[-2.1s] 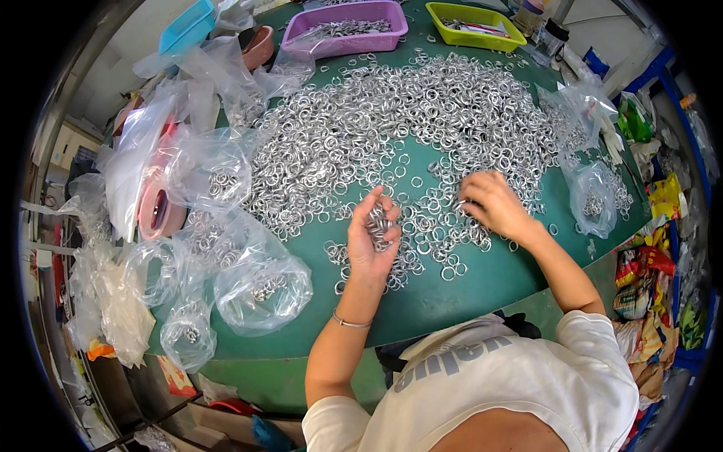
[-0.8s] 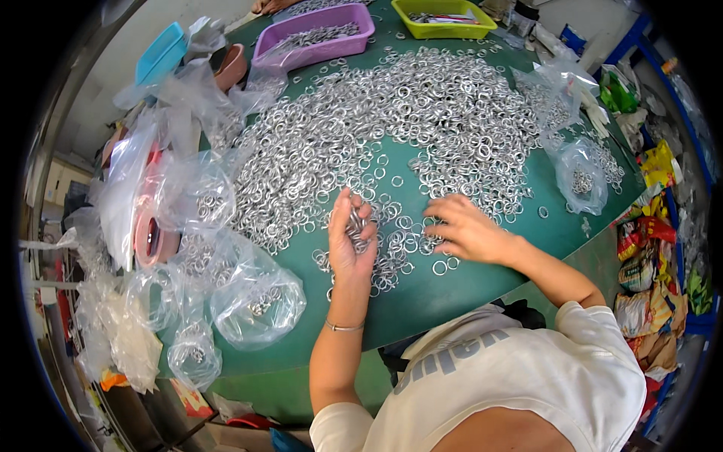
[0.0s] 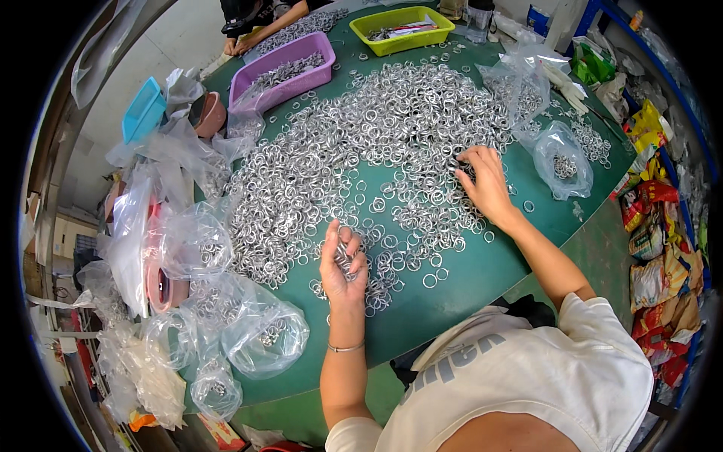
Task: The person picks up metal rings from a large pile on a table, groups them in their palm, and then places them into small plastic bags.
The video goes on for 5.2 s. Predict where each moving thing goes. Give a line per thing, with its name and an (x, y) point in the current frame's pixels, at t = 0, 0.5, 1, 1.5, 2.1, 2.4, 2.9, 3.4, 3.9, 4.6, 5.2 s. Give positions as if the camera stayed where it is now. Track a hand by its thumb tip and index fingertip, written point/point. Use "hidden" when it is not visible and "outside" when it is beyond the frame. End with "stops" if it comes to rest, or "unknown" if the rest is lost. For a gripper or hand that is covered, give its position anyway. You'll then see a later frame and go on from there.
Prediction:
handful of metal rings: (346, 261) (348, 261) (347, 260) (350, 260) (376, 258) (370, 261) (353, 260) (398, 318) (411, 329) (408, 329) (419, 321)
left hand: (331, 235)/(335, 220) (335, 235)/(340, 221) (333, 234)/(338, 220) (340, 231)/(348, 216) (364, 233)/(380, 226) (362, 237)/(372, 227) (333, 234)/(344, 234) (380, 294)/(393, 294) (391, 306)/(404, 307) (386, 303)/(397, 304) (399, 295)/(408, 295)
right hand: (459, 175)/(460, 161) (418, 275)/(405, 254) (406, 245)/(406, 219) (383, 215)/(378, 202) (448, 149)/(459, 127) (418, 218)/(417, 196) (465, 248)/(462, 236) (473, 213)/(468, 199) (456, 247)/(453, 234) (436, 244)/(435, 240) (584, 99)/(585, 97)

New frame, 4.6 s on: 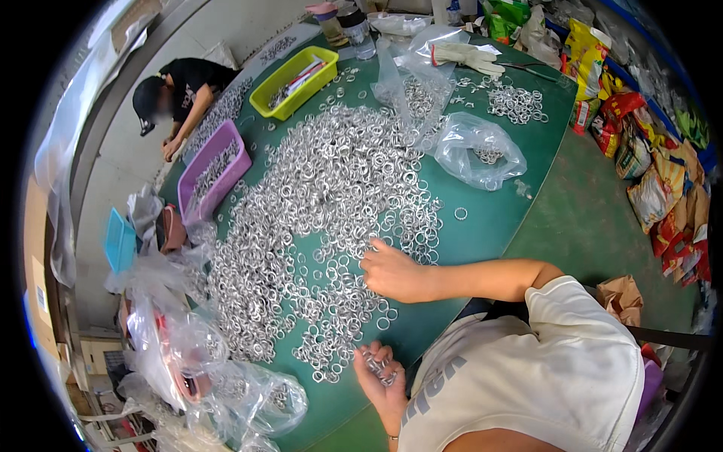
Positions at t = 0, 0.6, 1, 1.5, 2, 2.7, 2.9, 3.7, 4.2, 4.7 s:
handful of metal rings: (380, 368) (386, 359) (393, 351) (392, 340) (343, 405) (332, 393) (324, 401) (254, 404) hidden hidden
left hand: (353, 352)/(363, 350) (360, 343)/(369, 340) (366, 336)/(376, 332) (361, 331)/(373, 310) (321, 405)/(320, 397) (312, 392)/(314, 387) (302, 402)/(302, 396) (239, 395)/(240, 380) (256, 373)/(257, 374) (247, 360)/(247, 366)
right hand: (383, 284)/(381, 281) (479, 67)/(480, 64) (469, 95)/(471, 93) (423, 268)/(415, 269) (397, 323)/(393, 326) (394, 331)/(390, 334) stops

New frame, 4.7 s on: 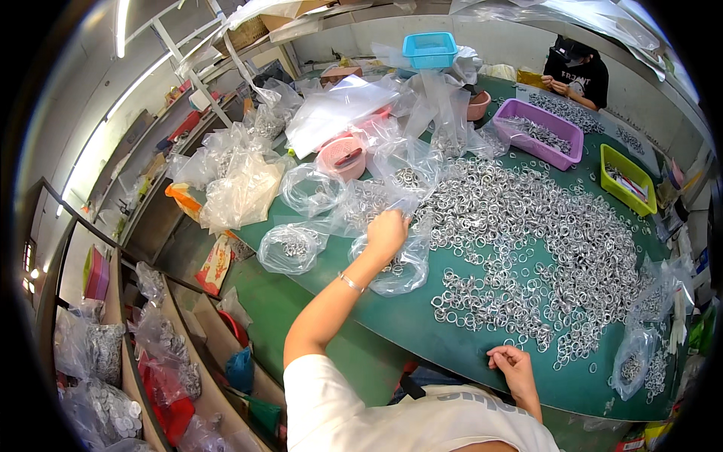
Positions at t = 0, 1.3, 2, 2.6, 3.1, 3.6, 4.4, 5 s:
clear plastic bag of rings: (373, 203) (379, 211) (373, 207) (367, 211) (379, 212) (378, 208) (386, 206) (385, 212)
left hand: (406, 219)/(397, 220) (357, 192)/(365, 192) (376, 237)/(370, 226) (344, 213)/(346, 209) (353, 210)/(358, 214) (352, 182)/(355, 195) (374, 212)/(369, 213) (430, 313)/(439, 304)
right hand: (495, 355)/(488, 354) (490, 352)/(483, 351) (396, 229)/(412, 209) (407, 201)/(400, 201) (409, 195)/(410, 200) (379, 231)/(384, 220) (405, 221)/(407, 210) (499, 321)/(505, 310)

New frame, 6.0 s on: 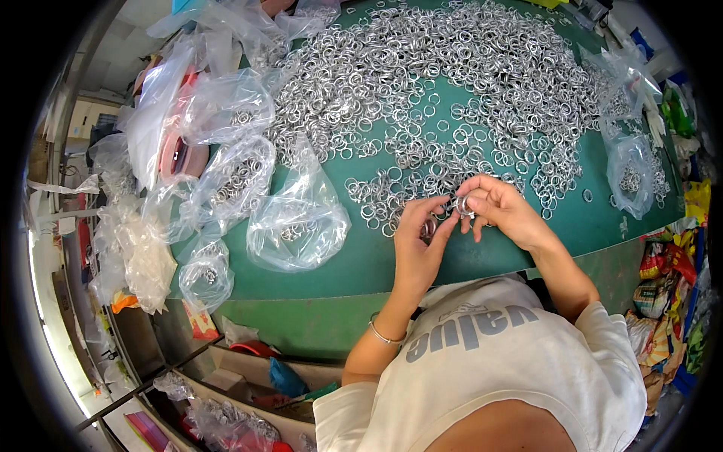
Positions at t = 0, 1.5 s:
small stack of metal rings: (464, 207) (455, 223)
right hand: (469, 200)/(456, 195) (461, 217)/(457, 212)

